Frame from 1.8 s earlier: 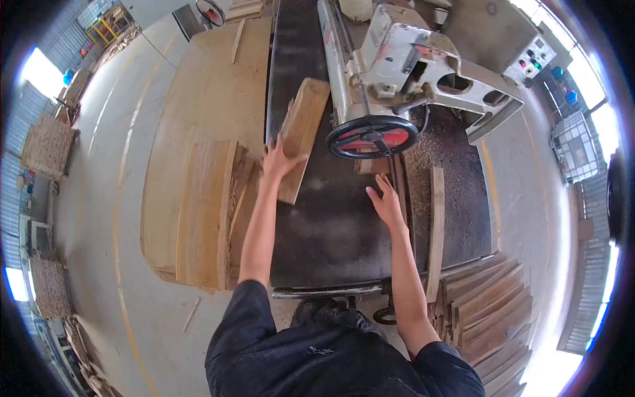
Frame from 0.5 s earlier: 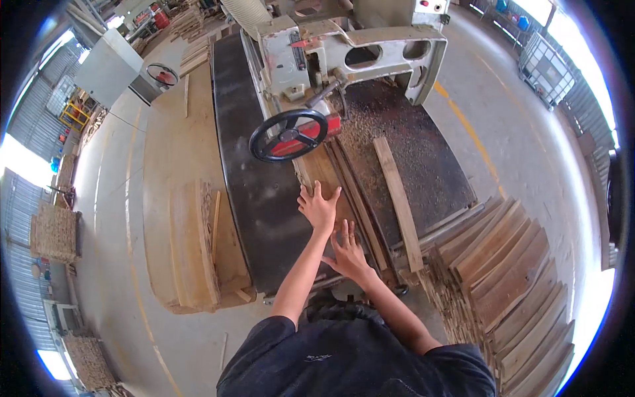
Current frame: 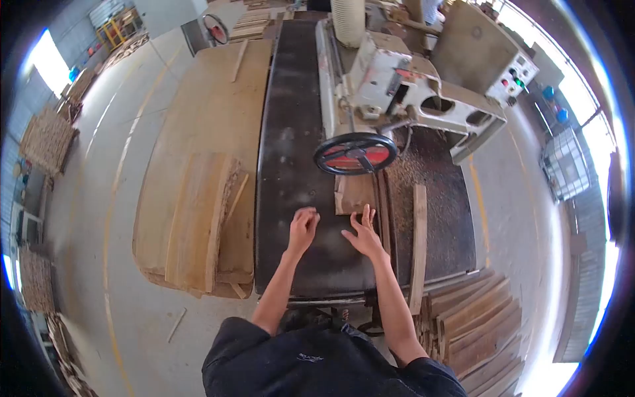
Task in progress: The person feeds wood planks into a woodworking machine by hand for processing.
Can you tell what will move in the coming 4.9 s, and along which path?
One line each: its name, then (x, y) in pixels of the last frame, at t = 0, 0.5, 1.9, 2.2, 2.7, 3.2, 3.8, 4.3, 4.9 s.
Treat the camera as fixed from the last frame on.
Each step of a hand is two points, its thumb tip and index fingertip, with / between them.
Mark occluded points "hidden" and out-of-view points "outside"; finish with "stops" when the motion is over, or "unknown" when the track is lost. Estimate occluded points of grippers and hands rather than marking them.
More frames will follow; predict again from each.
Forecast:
wide golden wood plank: (196, 220) (196, 220) (331, 274) (351, 257) (351, 234) stops
left hand: (314, 213)/(311, 213) (199, 211)/(183, 213) (311, 338)/(313, 311) (333, 326)/(333, 291) (326, 309)/(334, 269) stops
right hand: (343, 232)/(351, 213) (349, 234)/(353, 220) (342, 338)/(348, 334) (352, 330)/(362, 312) (348, 324)/(362, 294) (341, 327)/(352, 294) stops

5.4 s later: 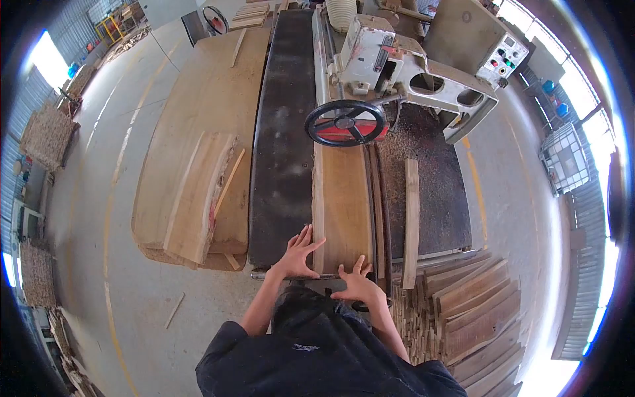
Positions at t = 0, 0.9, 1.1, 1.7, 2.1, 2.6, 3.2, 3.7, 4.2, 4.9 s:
wide golden wood plank: (343, 200) (343, 201) (343, 202) (343, 201) (342, 202) (341, 203) (340, 205) (340, 205) (341, 205) (333, 158)
narrow bark-edged wood plank: hidden hidden hidden hidden hidden hidden hidden hidden (280, 119) (275, 172)
left hand: (318, 278)/(325, 239) (318, 278)/(325, 238) (318, 278)/(325, 238) (319, 278)/(325, 238) (317, 277)/(321, 234) (314, 269)/(317, 230) (316, 258)/(313, 225) (315, 257)/(312, 225) (318, 277)/(312, 238) (306, 201)/(294, 176)
right hand: (329, 299)/(341, 267) (329, 299)/(342, 267) (330, 300)/(343, 266) (329, 301)/(343, 267) (329, 301)/(343, 268) (330, 300)/(342, 267) (330, 300)/(343, 267) (329, 298)/(342, 267) (341, 295)/(355, 267) (329, 213)/(351, 189)

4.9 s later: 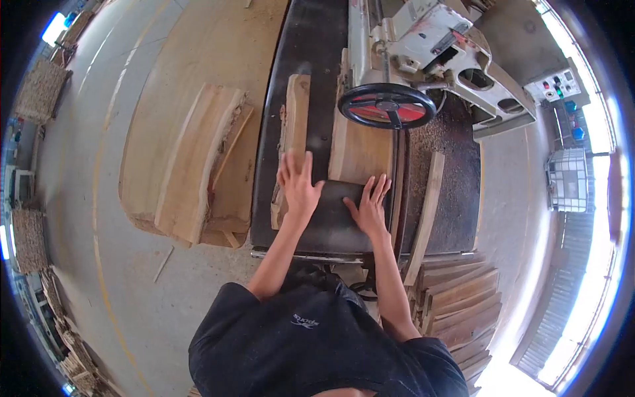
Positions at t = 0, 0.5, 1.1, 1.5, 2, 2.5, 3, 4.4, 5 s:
wide golden wood plank: (362, 139) (364, 124) hidden hidden hidden hidden hidden hidden hidden
narrow bark-edged wood plank: (293, 147) (307, 188) (380, 219) (387, 192) (381, 154) (379, 135) hidden hidden hidden
wide pale rough-edged plank: (196, 162) (196, 162) (196, 162) (196, 162) (196, 162) (198, 159) (253, 191) (363, 210) (367, 155)
left hand: (323, 183)/(314, 155) (321, 227)/(298, 199) (369, 250)/(361, 227) (379, 209)/(372, 192) (379, 149)/(376, 141) (192, 157)/(178, 152) (254, 218)/(237, 213) (331, 280)/(344, 240) (341, 212)/(353, 169)
right hand: (346, 199)/(374, 177) (358, 179)/(368, 163) (349, 287)/(363, 268) (348, 267)/(371, 246) (351, 204)/(373, 184) (361, 155)/(376, 139) (349, 212)/(355, 199) (344, 290)/(361, 271) (342, 223)/(369, 210)

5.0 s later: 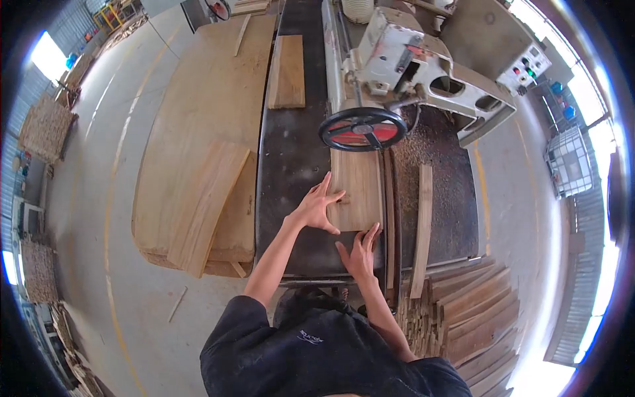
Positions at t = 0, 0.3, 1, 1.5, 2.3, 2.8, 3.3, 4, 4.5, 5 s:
golden plank with pale edge: (287, 72) (287, 72) (285, 176) (336, 251) (372, 225) (365, 203) (365, 204) (366, 207) (366, 206) (350, 181)
left hand: (336, 234)/(343, 193) (311, 133)/(294, 110) (311, 264)/(304, 230) (320, 305)/(312, 282) (342, 281)/(341, 265) (340, 256)/(339, 241) (344, 258)/(337, 240) (345, 260)/(337, 239) (345, 258)/(337, 239) (344, 226)/(340, 210)
right hand: (339, 243)/(364, 229) (342, 216)/(363, 202) (300, 220)/(299, 204) (333, 320)/(342, 295) (348, 305)/(364, 280) (342, 287)/(363, 255) (341, 295)/(361, 255) (342, 295)/(360, 254) (342, 294)/(361, 255) (339, 244)/(358, 225)

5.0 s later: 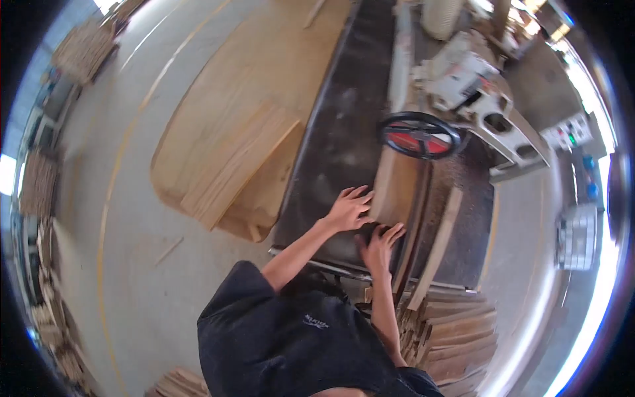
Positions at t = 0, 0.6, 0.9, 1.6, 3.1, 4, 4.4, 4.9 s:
golden plank with pale edge: (397, 179) (399, 155) hidden hidden hidden hidden hidden hidden
smooth light wood plank: (241, 164) (242, 160) (290, 206) (384, 236) (407, 156) hidden hidden hidden
pale splintery-edged plank: hidden hidden hidden (342, 104) (337, 193) (405, 238) stops
left hand: (372, 220)/(373, 204) (241, 201)/(220, 163) (262, 206)/(283, 207) (359, 266)/(350, 236) (337, 218)/(324, 202) (385, 260)/(385, 244) (381, 259)/(383, 247) (379, 258)/(381, 246)
right hand: (361, 236)/(384, 223) (376, 186)/(397, 171) (343, 220)/(340, 213) (359, 289)/(366, 279) (369, 232)/(378, 218) (350, 298)/(372, 282) (346, 309)/(366, 283) (344, 305)/(363, 282)

